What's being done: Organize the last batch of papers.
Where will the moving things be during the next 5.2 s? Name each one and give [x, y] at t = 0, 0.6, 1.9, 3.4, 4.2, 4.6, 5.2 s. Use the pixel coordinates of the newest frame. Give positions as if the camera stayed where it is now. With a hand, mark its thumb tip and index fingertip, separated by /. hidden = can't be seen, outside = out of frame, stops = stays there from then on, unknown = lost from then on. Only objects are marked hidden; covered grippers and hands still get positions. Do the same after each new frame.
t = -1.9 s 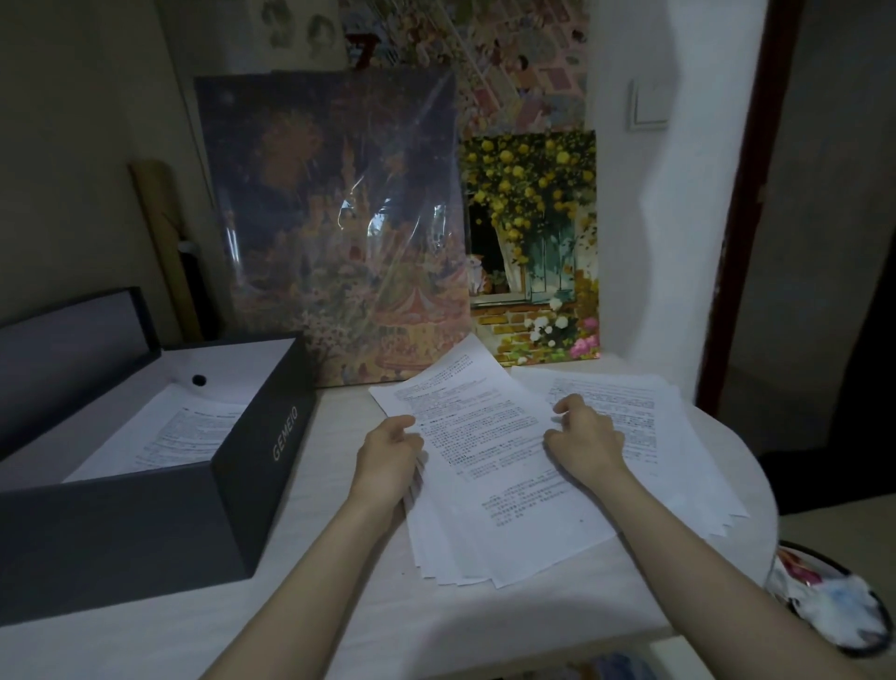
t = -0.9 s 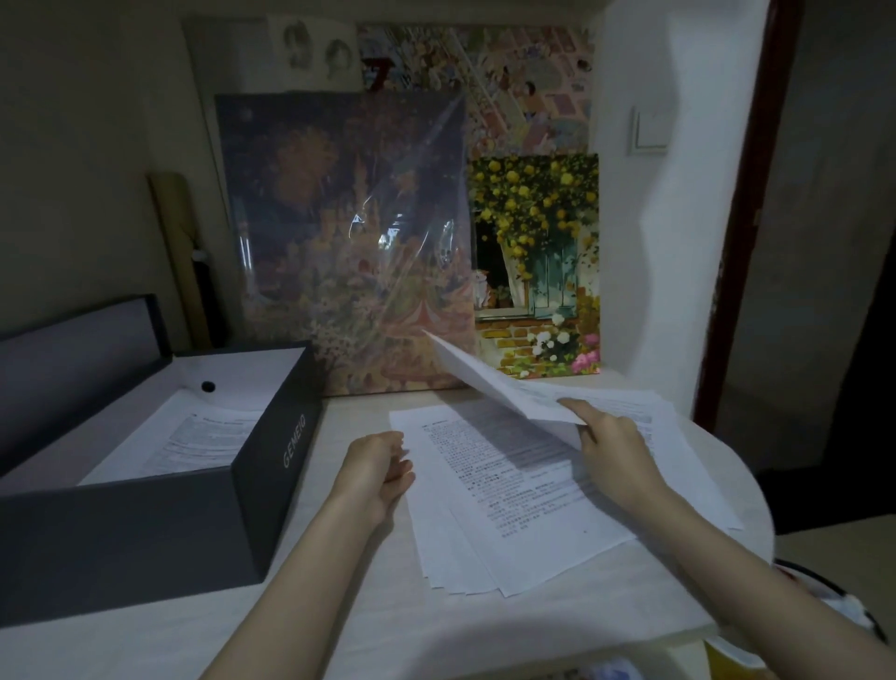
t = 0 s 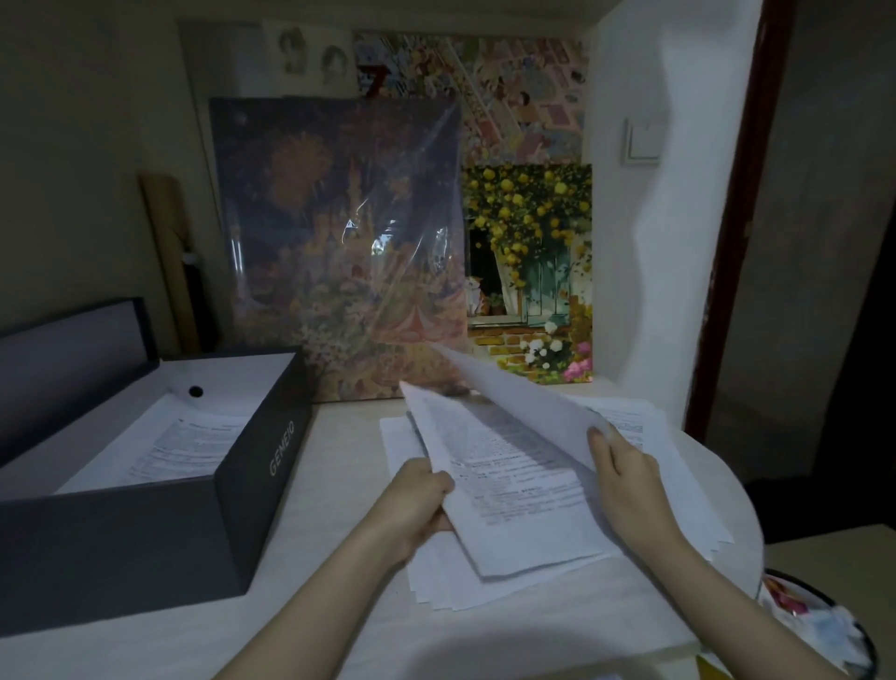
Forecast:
stack of printed white papers: [507, 463] [462, 458] [424, 360] [398, 404] [453, 424] [444, 458] [427, 371]
left hand: [450, 493]/[473, 477] [426, 468]/[433, 454] [342, 379]/[346, 362] [361, 432]/[374, 427] [375, 443]/[396, 461] [373, 476]/[389, 468] [339, 392]/[343, 377]
right hand: [593, 431]/[575, 433] [503, 507]/[478, 492] [511, 395]/[504, 377] [571, 350]/[565, 346] [536, 413]/[509, 405] [512, 434]/[520, 415] [508, 405]/[501, 377]

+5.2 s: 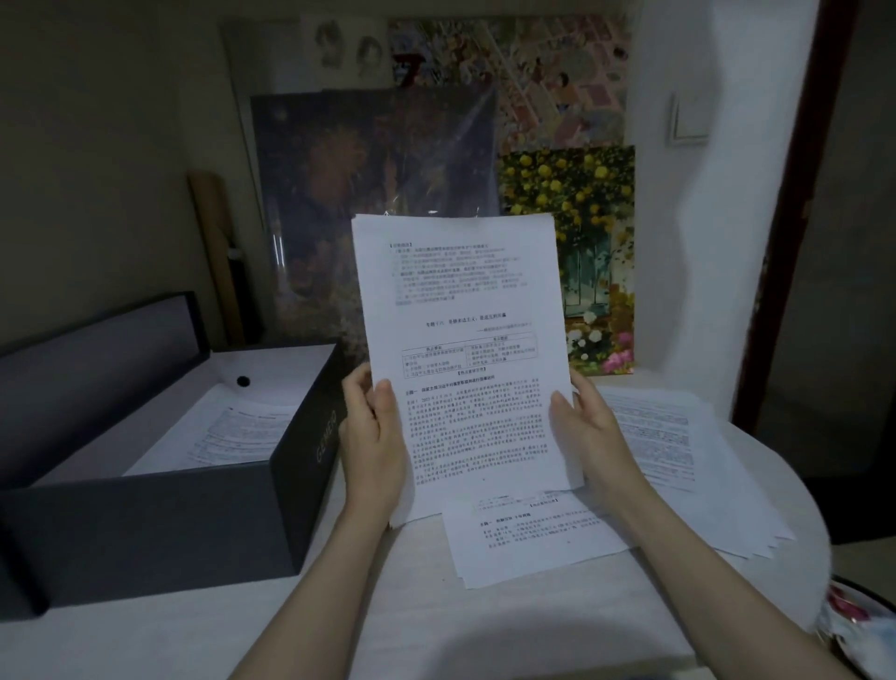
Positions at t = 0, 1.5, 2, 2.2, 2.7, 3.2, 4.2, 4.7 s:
stack of printed white papers: [469, 362] [205, 349] [217, 424] [219, 418] [225, 415] [222, 434] stops
stack of printed white papers: [539, 530] [539, 530] [539, 530] [539, 530] [539, 530] [539, 530] [524, 481] [493, 452]
left hand: [383, 382]/[387, 367] [100, 324]/[109, 341] [150, 417]/[162, 421] [152, 419]/[170, 421] [161, 417]/[174, 421] [201, 382]/[215, 366] [432, 439]/[439, 428] [435, 438]/[443, 412]
right hand: [551, 397]/[543, 368] [292, 377]/[298, 363] [302, 397]/[313, 374] [301, 396]/[314, 373] [300, 396]/[313, 372] [303, 389]/[303, 369] [583, 461]/[589, 430] [595, 442]/[594, 422]

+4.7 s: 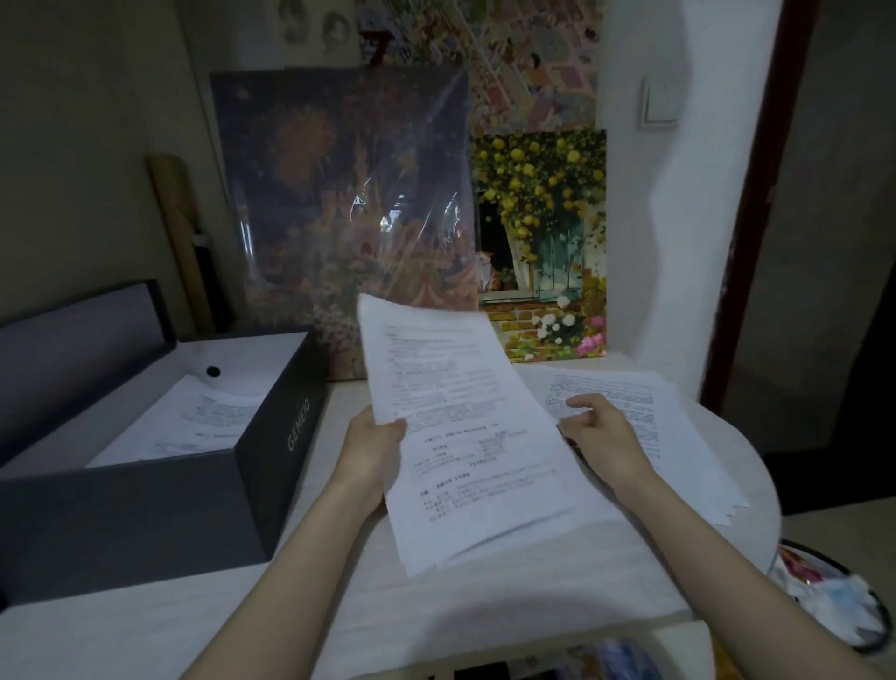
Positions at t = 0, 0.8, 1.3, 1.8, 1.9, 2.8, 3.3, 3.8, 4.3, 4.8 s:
stack of printed white papers: [462, 435] [347, 374] [458, 461] [466, 459] [466, 456] [443, 330] [461, 374] [444, 322] [203, 302] [220, 407]
left hand: [408, 424]/[416, 398] [335, 408]/[378, 395] [388, 427]/[402, 428] [379, 412]/[401, 433] [396, 414]/[410, 426] [362, 358]/[326, 328] [392, 382]/[372, 357] [334, 317]/[359, 317] [113, 312]/[138, 320] [124, 433]/[132, 408]
right hand: [565, 423]/[565, 404] [541, 423]/[547, 413] [583, 239]/[589, 254] [538, 415]/[534, 425] [544, 415]/[536, 423] [515, 380]/[520, 338] [515, 375]/[543, 327] [481, 301]/[479, 265] [281, 313]/[269, 288] [263, 385]/[286, 360]

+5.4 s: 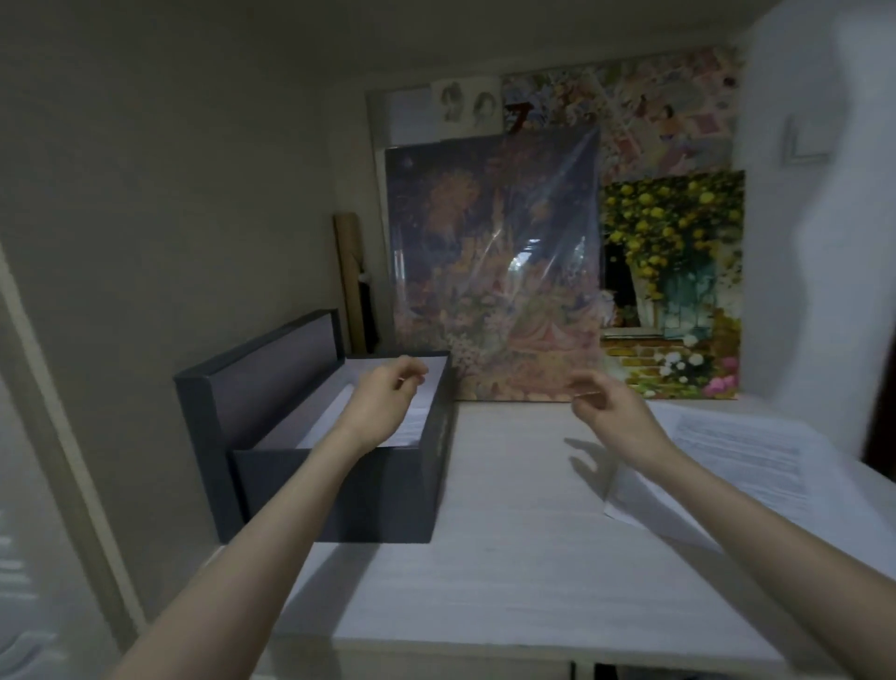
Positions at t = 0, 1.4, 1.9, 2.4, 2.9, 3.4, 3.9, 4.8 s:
stack of printed white papers: [742, 470] [686, 474] [661, 464] [586, 415] [639, 467] [654, 478] [638, 360] [551, 370]
left hand: [410, 376]/[426, 369] [591, 478]/[598, 468] [545, 451]/[553, 460] [503, 438]/[520, 446] [537, 456]/[534, 461] [562, 469]/[573, 480] [543, 375]/[559, 363] [514, 415]/[516, 409]
right hand: [576, 403]/[562, 379] [756, 484]/[761, 460] [764, 486]/[751, 459] [683, 506]/[690, 462] [737, 507]/[712, 460] [711, 475]/[712, 482] [699, 423]/[691, 391] [669, 553]/[661, 480]

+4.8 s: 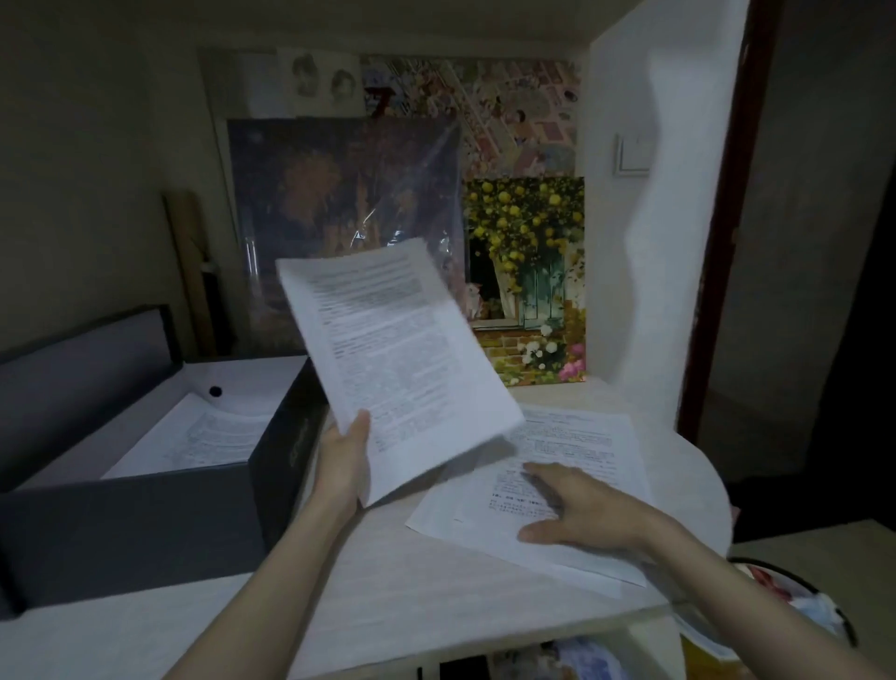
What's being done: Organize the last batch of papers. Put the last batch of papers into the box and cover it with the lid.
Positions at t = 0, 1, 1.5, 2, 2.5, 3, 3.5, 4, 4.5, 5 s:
stack of printed white papers: [392, 365] [373, 395] [454, 463] [451, 463] [456, 470] [426, 369] [430, 367] [427, 334] [215, 335] [216, 421]
left hand: [369, 413]/[374, 407] [354, 432]/[362, 426] [381, 466]/[389, 468] [392, 477]/[392, 467] [384, 464]/[398, 463] [370, 415]/[369, 383] [365, 364]/[340, 333] [368, 364]/[377, 359] [111, 304]/[131, 315] [156, 423]/[150, 417]
right hand: [512, 533]/[511, 463] [576, 496]/[540, 464] [541, 468]/[504, 427] [443, 545]/[433, 486] [521, 444]/[522, 433] [502, 428]/[497, 402] [490, 400]/[493, 373] [486, 378]/[475, 347] [279, 354]/[276, 341] [278, 410]/[285, 379]

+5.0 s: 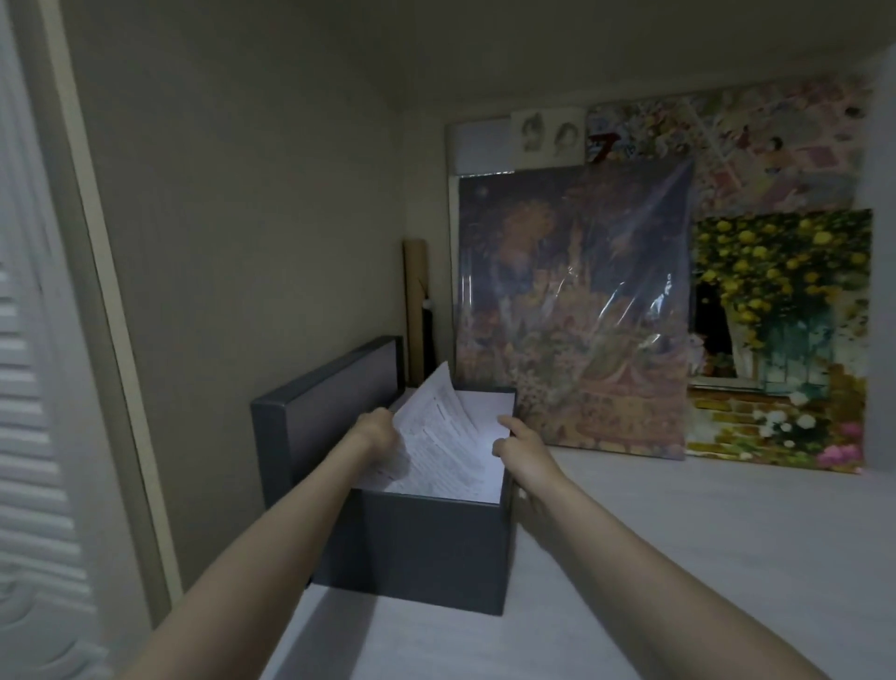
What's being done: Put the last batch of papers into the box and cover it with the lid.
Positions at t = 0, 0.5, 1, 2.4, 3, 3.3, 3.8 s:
dark gray shoebox lid: [329, 404] [329, 404] [345, 402] [416, 433] [415, 434] [414, 440] [406, 438]
left hand: [397, 442]/[390, 434] [385, 436]/[403, 415] [299, 435]/[293, 423] [480, 488]/[476, 418] [484, 497]/[477, 427] [497, 537]/[493, 464] [457, 472]/[461, 434]
right hand: [499, 449]/[501, 418] [491, 447]/[501, 413] [486, 444]/[504, 412] [508, 497]/[497, 459] [517, 484]/[512, 442] [511, 464]/[507, 428] [493, 490]/[481, 433]

